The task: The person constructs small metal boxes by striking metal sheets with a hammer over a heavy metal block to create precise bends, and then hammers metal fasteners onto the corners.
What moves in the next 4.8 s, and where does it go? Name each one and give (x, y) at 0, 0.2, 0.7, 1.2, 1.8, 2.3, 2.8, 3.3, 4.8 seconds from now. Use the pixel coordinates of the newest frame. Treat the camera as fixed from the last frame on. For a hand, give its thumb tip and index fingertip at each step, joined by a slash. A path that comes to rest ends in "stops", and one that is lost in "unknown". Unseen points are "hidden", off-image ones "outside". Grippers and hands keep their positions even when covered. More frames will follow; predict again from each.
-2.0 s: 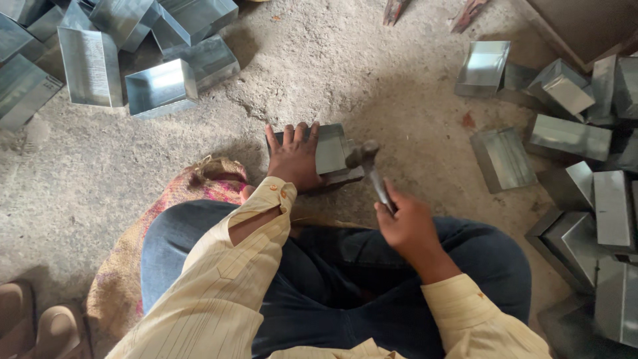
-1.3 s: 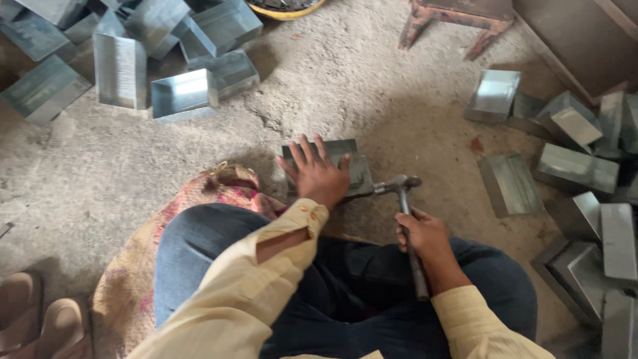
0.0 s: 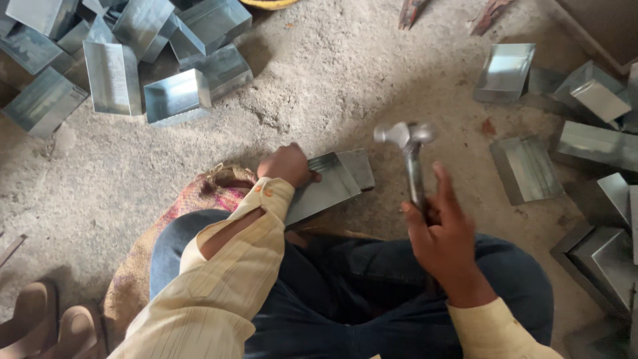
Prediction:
ball-peen hammer: (414, 168) (403, 158) (406, 157) (404, 165) (439, 155) (407, 161) (496, 171) outside (402, 171)
open sheet-metal box: (319, 187) (320, 189) (322, 183) (335, 172) (316, 170) (332, 153) (376, 157) (376, 158) (369, 158)
left hand: (322, 181)/(292, 162) (323, 178)/(296, 157) (327, 176)/(307, 161) (321, 159)/(322, 152) (304, 189)/(288, 136) (327, 193)/(314, 134) (343, 155)/(341, 134) (346, 161)/(342, 144) (347, 159)/(342, 143)
right hand: (407, 208)/(438, 165) (396, 187)/(420, 152) (404, 182)/(418, 156) (407, 185)/(422, 157) (422, 177)/(447, 151) (398, 185)/(416, 160) (477, 207)/(502, 176) (558, 181)/(540, 199) (393, 202)/(410, 175)

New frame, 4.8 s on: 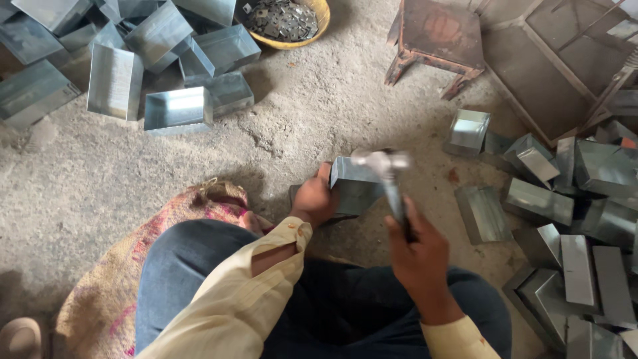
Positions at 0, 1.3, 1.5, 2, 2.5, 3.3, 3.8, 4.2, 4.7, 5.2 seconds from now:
ball-peen hammer: (393, 194) (413, 194) (397, 202) (398, 223) (395, 220) (392, 219) (394, 212) (383, 212) (352, 214) (347, 222)
open sheet-metal box: (356, 185) (299, 191) (297, 190) (318, 192) (318, 191) (310, 187) (308, 191) (295, 188) outside hidden
open sheet-metal box: (482, 214) (482, 214) (482, 214) (482, 214) (482, 214) (482, 214) (482, 214) (482, 214) (482, 214) (492, 199)
left hand: (336, 186)/(332, 171) (333, 186)/(338, 183) (332, 187)/(338, 182) (339, 188)/(323, 166) (346, 185)/(323, 154) (342, 189)/(297, 153) (322, 223)/(311, 159) (307, 216)/(302, 156) outside (257, 191)/(264, 173)
right hand: (385, 221)/(399, 198) (394, 218)/(403, 196) (379, 221)/(386, 204) (385, 228)/(387, 219) (384, 226)/(387, 214) (381, 224)/(389, 213) (381, 227)/(396, 207) (367, 225)/(379, 204) (347, 230)/(360, 198) (441, 197)/(463, 188)

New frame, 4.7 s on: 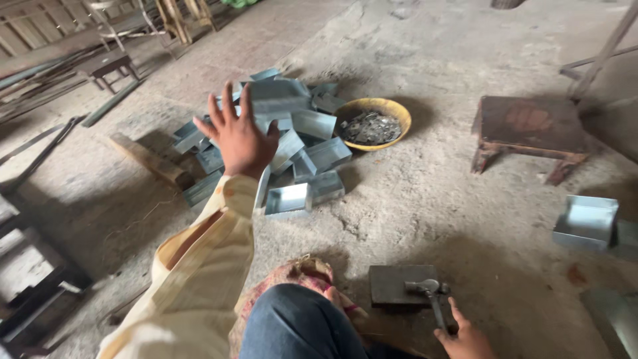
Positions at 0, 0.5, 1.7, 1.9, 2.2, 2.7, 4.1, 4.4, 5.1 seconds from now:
ball-peen hammer: (438, 311) (426, 316) (426, 316) (426, 316) (426, 316) (439, 319) (427, 304) (425, 311) (416, 301)
open sheet-metal box: (610, 317) (626, 316) (499, 255) (425, 254) (373, 267) (365, 263) (392, 250) (394, 250) (387, 248)
left hand: (281, 126)/(253, 86) (343, 273)/(351, 258) (374, 252)/(370, 258) (367, 245)/(369, 254) (346, 260)/(344, 250) (343, 249)/(341, 234) (404, 262)/(419, 241) (397, 254)/(419, 239) (390, 264)/(414, 245)
right hand: (437, 332)/(452, 297) (555, 308)/(592, 301) (501, 275)/(532, 253) (426, 294)/(438, 262) (432, 305)/(452, 276) (435, 320)/(434, 323) (418, 319)/(425, 306) (417, 330)/(420, 327) (413, 319)/(418, 310)

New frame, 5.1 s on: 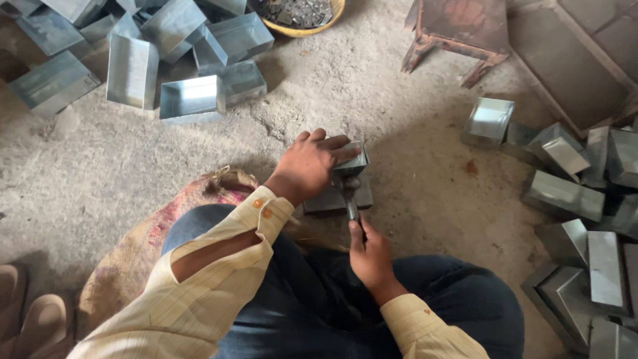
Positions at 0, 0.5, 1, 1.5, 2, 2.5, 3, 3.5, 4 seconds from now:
ball-peen hammer: (352, 207) (361, 202) (358, 199) (367, 206) (380, 210) (389, 210) (416, 226) (421, 232) (432, 219)
open sheet-metal box: (345, 163) (344, 167) (340, 167) (346, 173) (344, 173) (343, 178) (338, 168) (304, 175) (307, 175)
left hand: (332, 175)/(358, 152) (331, 177)/(356, 155) (329, 175)/(353, 156) (333, 176)/(353, 159) (327, 170)/(353, 159) (329, 173)/(356, 158) (311, 155)/(335, 137) (273, 155)/(277, 137) (277, 152)/(279, 140)
right hand: (351, 225)/(354, 216) (352, 219)/(358, 211) (347, 214)/(352, 215) (354, 220)/(359, 214) (349, 218)/(349, 217) (350, 223)/(351, 222) (386, 239)/(375, 246) (395, 235)/(381, 238) (387, 233)/(376, 237)

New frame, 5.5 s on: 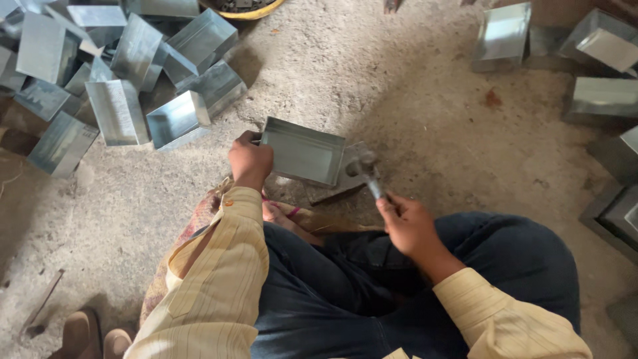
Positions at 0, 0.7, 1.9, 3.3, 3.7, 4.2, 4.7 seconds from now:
ball-peen hammer: (376, 189) (415, 181) (346, 192) (336, 184) (334, 182) (347, 190) (348, 191)
open sheet-metal box: (303, 152) (328, 188) (334, 140) (340, 145) (338, 144) (343, 139) (350, 140)
left hand: (259, 146)/(260, 137) (315, 175)/(304, 146) (363, 134)/(354, 103) (357, 127)/(348, 103) (363, 123)/(352, 94) (366, 126)/(354, 97) (367, 126)/(356, 99)
right hand: (378, 202)/(377, 193) (405, 184)/(405, 191) (354, 208)/(360, 195) (340, 195)/(340, 187) (344, 194)/(345, 186) (352, 202)/(355, 196) (349, 204)/(351, 195)

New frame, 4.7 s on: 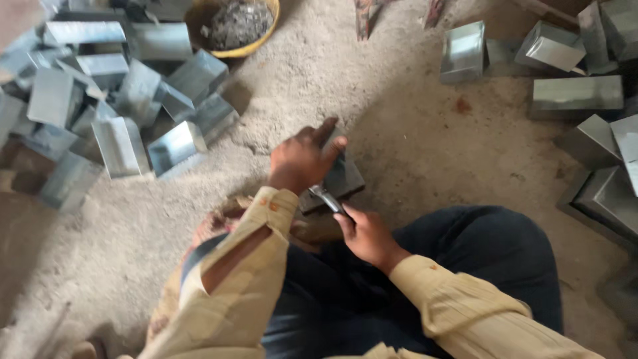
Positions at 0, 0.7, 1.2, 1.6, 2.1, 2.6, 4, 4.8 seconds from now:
ball-peen hammer: (332, 203) (332, 192) (389, 196) (393, 196) (391, 186) (366, 175) (414, 182) (377, 188)
open sheet-metal box: (328, 156) (328, 162) (287, 160) (301, 180) (310, 173) (308, 179) (322, 178) (327, 165)
left hand: (341, 142)/(331, 119) (345, 148)/(331, 117) (254, 145)/(247, 139) (276, 173)/(265, 172) (282, 167)/(267, 153) (271, 172)/(268, 153) (319, 212)/(316, 150) (329, 195)/(315, 143)
right hand: (333, 216)/(335, 208) (338, 204)/(342, 204) (393, 204)/(384, 207) (390, 203)/(386, 207) (391, 200)/(386, 206) (365, 186)/(375, 171) (402, 197)/(407, 182) (378, 204)/(385, 181)

